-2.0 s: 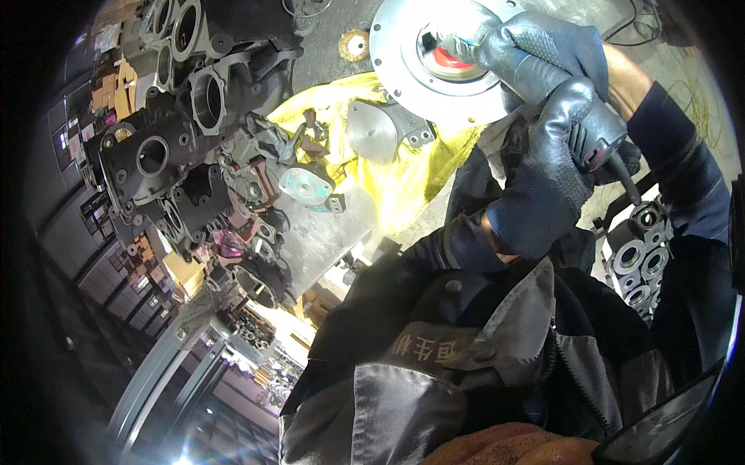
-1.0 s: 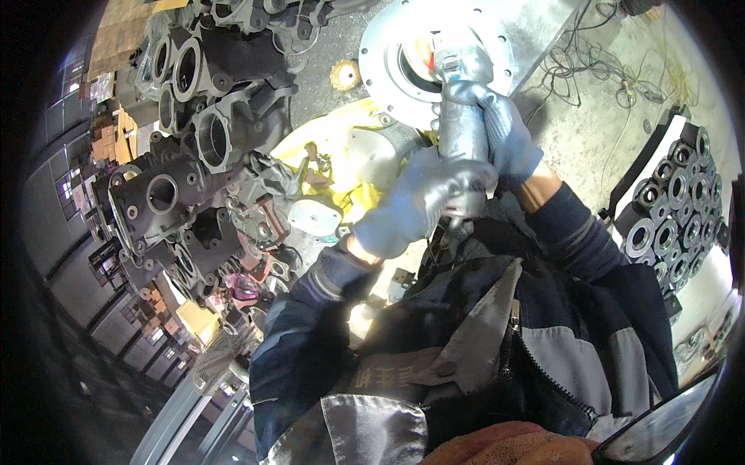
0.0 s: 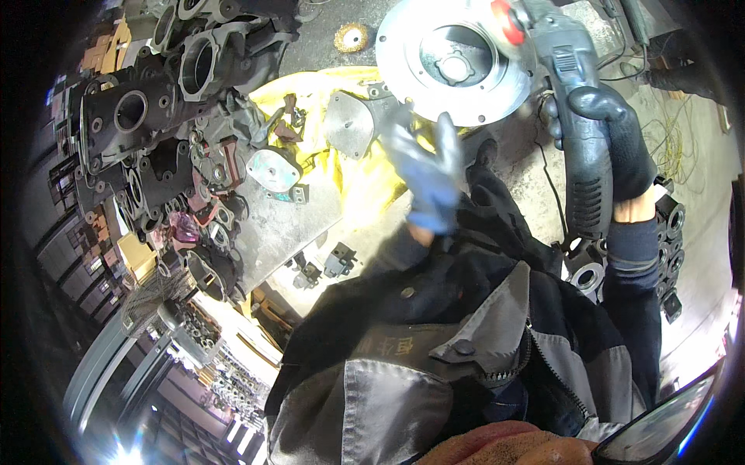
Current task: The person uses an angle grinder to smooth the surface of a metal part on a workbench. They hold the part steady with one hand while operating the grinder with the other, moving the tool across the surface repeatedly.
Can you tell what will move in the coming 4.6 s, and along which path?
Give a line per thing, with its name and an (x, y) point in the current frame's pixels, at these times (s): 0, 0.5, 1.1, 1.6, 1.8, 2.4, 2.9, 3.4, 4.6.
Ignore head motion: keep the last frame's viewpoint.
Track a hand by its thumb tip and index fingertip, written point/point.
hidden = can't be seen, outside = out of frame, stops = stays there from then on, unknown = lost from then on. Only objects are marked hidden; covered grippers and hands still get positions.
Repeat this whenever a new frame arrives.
angle grinder with red wire cup brush: (575, 99) (546, 95) (523, 72) (618, 80) (624, 66) (607, 29) (571, 19) (554, 10) (562, 33)
metal housing with round flange: (455, 58) (455, 58) (455, 58) (455, 58) (455, 58) (455, 58) (455, 58) (450, 57) (440, 38)
left hand: (450, 112)/(410, 96) (582, 138)/(596, 155) (578, 124)/(590, 139) (617, 198)/(604, 163) (619, 168)/(597, 131) (628, 115)/(592, 87) (518, 97)/(477, 67) (510, 92)/(473, 59) (489, 75)/(453, 52)
right hand: (576, 105)/(555, 87) (550, 114)/(523, 81) (533, 95)/(504, 63) (624, 83)/(587, 62) (635, 67)/(595, 50) (610, 38)/(583, 32) (560, 5)/(548, 6) outside (528, 76)/(525, 82)

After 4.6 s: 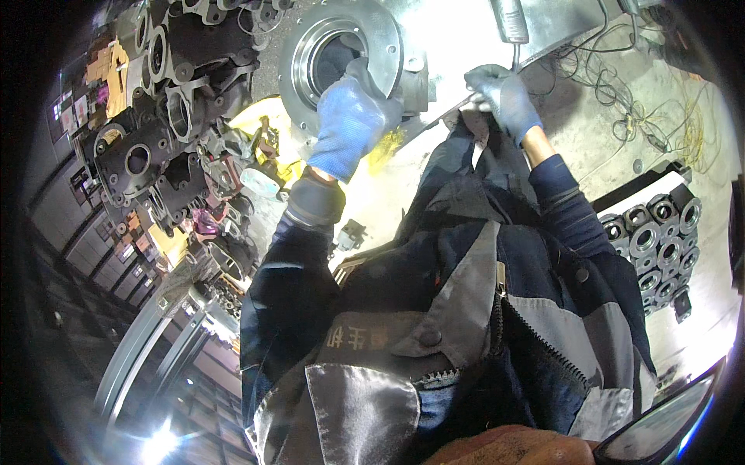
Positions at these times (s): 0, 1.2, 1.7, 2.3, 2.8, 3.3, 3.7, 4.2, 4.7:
angle grinder with red wire cup brush: (508, 14) (545, 72) (531, 92) (524, 105) (521, 105) (500, 106) (504, 106) (501, 106) (532, 96)
metal housing with round flange: (347, 67) (363, 84) stops
left hand: (398, 95)/(364, 78) (546, 114)/(567, 116) (567, 138)/(554, 123) (571, 147)/(545, 128) (570, 165)/(537, 134) (557, 144)/(537, 124) (556, 146)/(532, 121) (557, 146)/(539, 127) (551, 135)/(551, 120)
right hand: (465, 75)/(469, 78) (554, 83)/(541, 72) (532, 102)/(528, 86) (524, 120)/(525, 98) (518, 125)/(518, 102) (503, 128)/(507, 95) (507, 131)/(511, 98) (506, 131)/(508, 98) (532, 124)/(532, 98)

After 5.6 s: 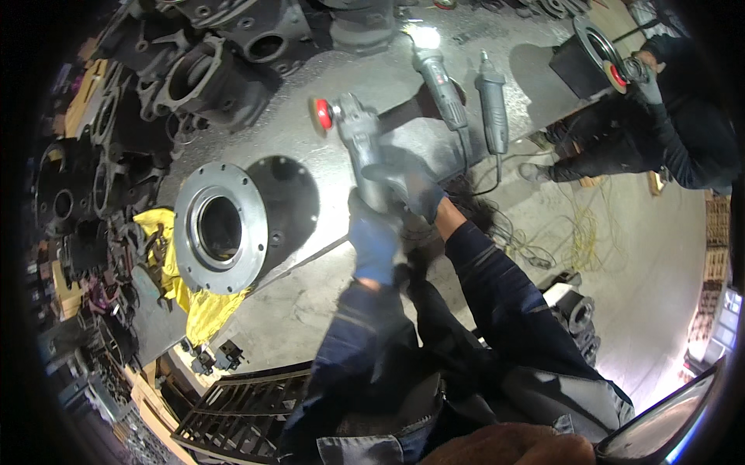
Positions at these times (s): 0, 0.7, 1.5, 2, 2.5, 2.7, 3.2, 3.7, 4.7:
angle grinder with red wire cup brush: (364, 151) (350, 136) (337, 189) stops
gray straight die grinder with small pointed bit: (492, 107) (499, 111) (355, 283) (356, 285) (365, 291) (368, 290) (355, 281) (364, 280) (348, 274)
left hand: (398, 198)/(363, 189) (386, 162)/(364, 166) (413, 312)/(405, 291) (403, 313)/(403, 296) (380, 317)/(403, 297) (399, 318)/(410, 303) (423, 314)/(399, 312) (377, 333)/(400, 307) (369, 321)/(388, 283)
right hand: (369, 172)/(371, 154) (487, 115)/(498, 112) (369, 291)/(366, 285) (341, 270)/(341, 267) (343, 273)/(339, 281) (348, 277)/(344, 279) (350, 283)/(354, 282) (353, 250)/(342, 268) (326, 241)/(326, 255)

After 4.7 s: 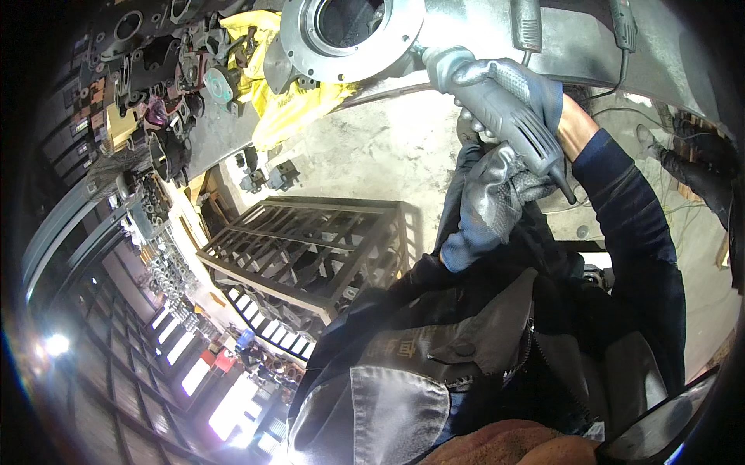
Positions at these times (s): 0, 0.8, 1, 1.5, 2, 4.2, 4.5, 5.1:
gray straight die grinder with small pointed bit: (489, 107) (489, 98) (494, 102) (486, 97) (488, 98) hidden hidden (665, 59)
left hand: (496, 165)/(521, 139) (491, 149)/(520, 128) (497, 156)/(528, 137) (488, 148)/(519, 125) (496, 157)/(522, 132) (390, 31)/(371, 30) (395, 29)/(377, 27) (386, 120)/(361, 98)
right hand: (480, 64)/(464, 82) (474, 52)/(459, 72) (480, 57)/(464, 76) (467, 55)/(456, 74) (481, 49)/(462, 73) unknown

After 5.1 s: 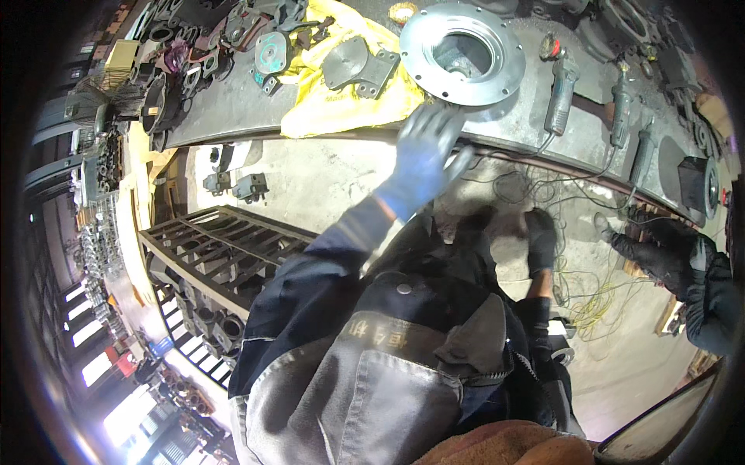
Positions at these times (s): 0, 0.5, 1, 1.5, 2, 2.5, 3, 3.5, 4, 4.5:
metal housing with round flange: (462, 56) (462, 56) (462, 54) (490, 53) (501, 110) (530, 95) (531, 65) (491, 75) (496, 69) (496, 69)
left hand: (468, 144)/(462, 118) (428, 129)/(427, 96) (447, 110)/(464, 80) (495, 112)/(495, 90) (532, 130)/(525, 114) (521, 49)/(503, 56) (489, 30)/(497, 42) (497, 35)/(478, 27) outside (343, 163)/(342, 161)
right hand: (528, 219)/(530, 211) (519, 189)/(526, 183) (522, 165)/(528, 161) (483, 146)/(481, 138) (476, 163)/(498, 151) (595, 133)/(576, 129) (575, 85)/(572, 87) (508, 115)/(498, 116) (568, 224)/(558, 226) (529, 253)/(520, 256)

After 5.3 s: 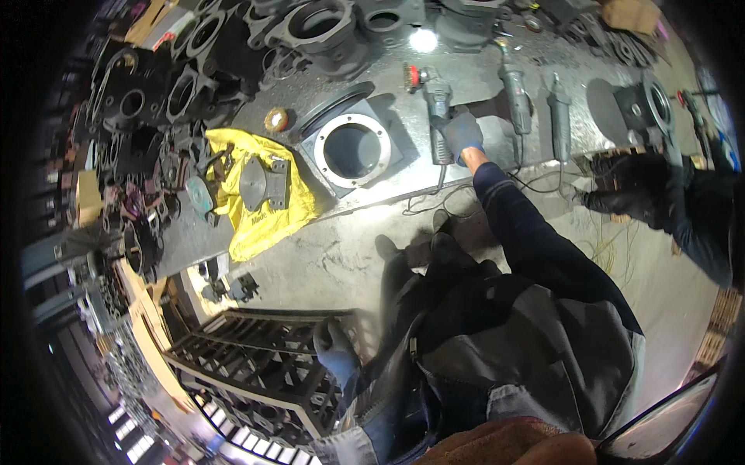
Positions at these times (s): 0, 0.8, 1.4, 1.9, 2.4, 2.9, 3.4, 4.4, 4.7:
angle grinder with red wire cup brush: (439, 114) (444, 184) (429, 237) (455, 211) (450, 201) (430, 229) (427, 203) (408, 221) (411, 218)
left hand: (331, 325)/(327, 320) (483, 228)/(451, 188) (482, 262)/(463, 226) (509, 238)/(479, 210) (511, 228)/(476, 202) (493, 241)/(490, 214) (487, 202)/(474, 187) (471, 223)/(461, 216) (483, 230)/(471, 220)
right hand: (434, 120)/(453, 116) (474, 152)/(464, 150) (478, 194)/(457, 189) (479, 172)/(469, 171) (471, 159)/(466, 166) (451, 185)/(443, 180) (431, 192)/(445, 172) (430, 206)/(436, 182) (431, 205)/(444, 178)

